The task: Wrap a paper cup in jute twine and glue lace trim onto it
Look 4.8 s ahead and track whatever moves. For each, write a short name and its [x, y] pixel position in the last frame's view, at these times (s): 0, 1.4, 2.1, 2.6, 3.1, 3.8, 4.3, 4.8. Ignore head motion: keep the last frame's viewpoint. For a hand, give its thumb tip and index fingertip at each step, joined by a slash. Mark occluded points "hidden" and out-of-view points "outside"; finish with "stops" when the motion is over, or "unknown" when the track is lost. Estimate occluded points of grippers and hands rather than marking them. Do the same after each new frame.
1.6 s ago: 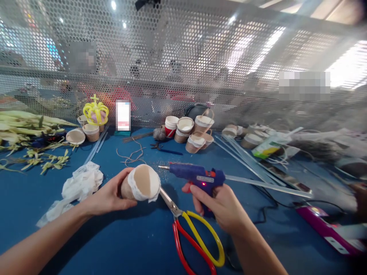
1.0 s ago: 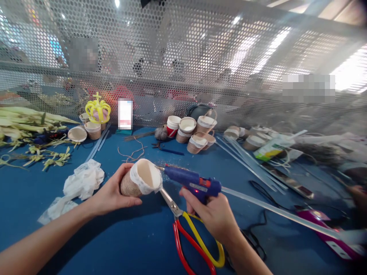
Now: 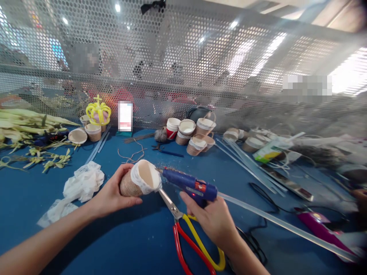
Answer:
twine-wrapped paper cup with lace trim: [140, 180] [137, 173] [142, 181] [141, 181] [142, 184] [138, 197] [139, 198] [142, 186]
blue hot glue gun: [191, 184] [191, 185] [183, 179] [189, 180] [191, 179] [189, 186] [189, 184] [199, 179]
left hand: [142, 198]/[136, 169] [140, 188]/[131, 165] [141, 204]/[141, 171] [142, 202]/[140, 174] [142, 204]/[142, 175] [125, 201]/[146, 194] [125, 204]/[146, 197] [135, 208]/[141, 172]
right hand: [181, 192]/[179, 194] [181, 193]/[181, 197] [183, 184]/[175, 190] [179, 186]/[173, 196] [181, 187]/[179, 195] [182, 195]/[183, 204] [183, 198]/[184, 208] [191, 189]/[185, 199]

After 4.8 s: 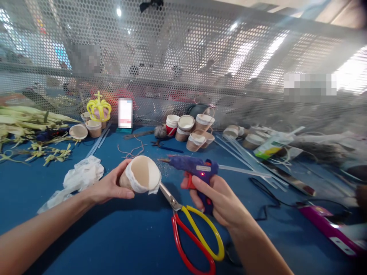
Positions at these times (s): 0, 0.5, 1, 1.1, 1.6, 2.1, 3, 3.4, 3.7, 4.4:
twine-wrapped paper cup with lace trim: [140, 176] [139, 169] [140, 173] [140, 173] [141, 181] [139, 189] [142, 179] [140, 172] stops
blue hot glue gun: [196, 167] [183, 169] [182, 175] [183, 176] [188, 175] [190, 175] [194, 170] [183, 169] [178, 171] [181, 174]
left hand: [134, 195]/[140, 163] [136, 191]/[138, 158] [140, 190]/[136, 163] [140, 191]/[136, 164] [135, 200]/[141, 169] [129, 189]/[148, 184] [138, 200]/[141, 166] [143, 196]/[139, 163] [143, 196]/[140, 163] [144, 191]/[136, 164]
right hand: [189, 176]/[183, 188] [179, 175]/[172, 186] [174, 183]/[176, 193] [175, 184]/[177, 193] [181, 185]/[182, 195] [182, 186]/[181, 194] [187, 179]/[184, 189] [179, 175]/[173, 185] [175, 176]/[169, 187] [170, 181]/[171, 193]

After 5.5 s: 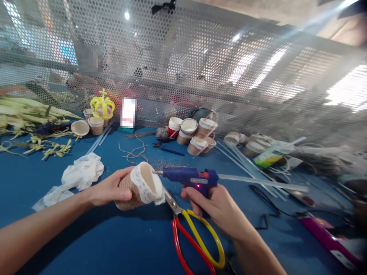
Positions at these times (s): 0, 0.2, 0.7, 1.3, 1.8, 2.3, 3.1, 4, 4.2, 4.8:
twine-wrapped paper cup with lace trim: [140, 186] [140, 184] [141, 185] [142, 186] [140, 185] [138, 192] [140, 188] [140, 190] [142, 191] [143, 194]
left hand: [131, 193]/[151, 175] [133, 193]/[149, 175] [136, 196]/[149, 179] [136, 197]/[149, 176] [131, 191]/[150, 174] [125, 192]/[150, 188] [130, 197]/[149, 177] [127, 201]/[147, 176] [124, 206]/[150, 177] [123, 209]/[152, 183]
right hand: [184, 186]/[184, 197] [184, 190]/[188, 201] [185, 191]/[183, 193] [185, 190]/[181, 190] [185, 189]/[187, 199] [187, 187]/[183, 198] [185, 196]/[189, 208] [189, 193]/[189, 206] [196, 186]/[188, 196] [187, 186]/[181, 204]

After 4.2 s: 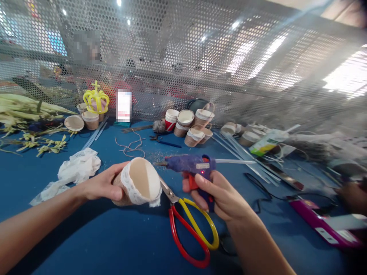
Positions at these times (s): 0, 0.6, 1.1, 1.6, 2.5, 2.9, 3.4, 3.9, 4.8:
twine-wrapped paper cup with lace trim: [138, 183] [139, 185] [138, 182] [137, 174] [140, 181] [139, 173] [139, 166] stops
blue hot glue gun: [194, 165] [183, 168] [186, 171] [189, 168] [189, 167] [190, 169] stops
left hand: [120, 197]/[146, 169] [118, 200]/[148, 174] [122, 192]/[147, 172] [134, 192]/[142, 163] [131, 196]/[144, 168] [135, 188]/[142, 162] [142, 184]/[134, 156] stops
right hand: [191, 175]/[184, 185] [182, 176]/[177, 193] [181, 178]/[178, 193] [181, 177]/[182, 187] [182, 177]/[182, 188] [183, 178]/[183, 189] [178, 176]/[184, 188] [179, 177]/[182, 190] [181, 178]/[188, 195]

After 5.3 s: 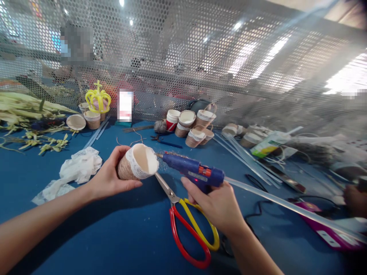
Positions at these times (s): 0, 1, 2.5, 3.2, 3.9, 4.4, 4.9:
twine-wrapped paper cup with lace trim: [138, 163] [136, 160] [140, 169] [141, 173] [140, 162] stops
blue hot glue gun: [195, 169] [200, 166] [193, 167] [190, 167] [177, 165] [181, 164] [181, 166]
left hand: [141, 181]/[133, 153] [140, 176]/[131, 151] [142, 187]/[138, 159] [140, 195]/[142, 163] [142, 185]/[141, 150] [143, 184]/[139, 152] [143, 182]/[138, 156]
right hand: [182, 178]/[192, 197] [188, 174]/[183, 182] [181, 175]/[178, 184] [182, 176]/[180, 186] [178, 170]/[171, 173] [176, 170]/[169, 179] [171, 175]/[171, 186]

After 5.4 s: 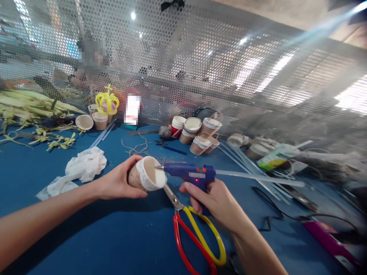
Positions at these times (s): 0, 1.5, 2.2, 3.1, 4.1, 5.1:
twine-wrapped paper cup with lace trim: [147, 174] [146, 169] [147, 175] [145, 170] [142, 166] [143, 164]
blue hot glue gun: [192, 173] [191, 170] [190, 174] hidden [193, 176] [200, 173]
left hand: [148, 195]/[149, 165] [146, 185]/[146, 157] [146, 192]/[148, 163] [148, 188]/[141, 160] [147, 182]/[138, 156] [148, 183]/[139, 155]
right hand: [182, 182]/[183, 192] [180, 176]/[174, 188] [182, 183]/[181, 192] unknown

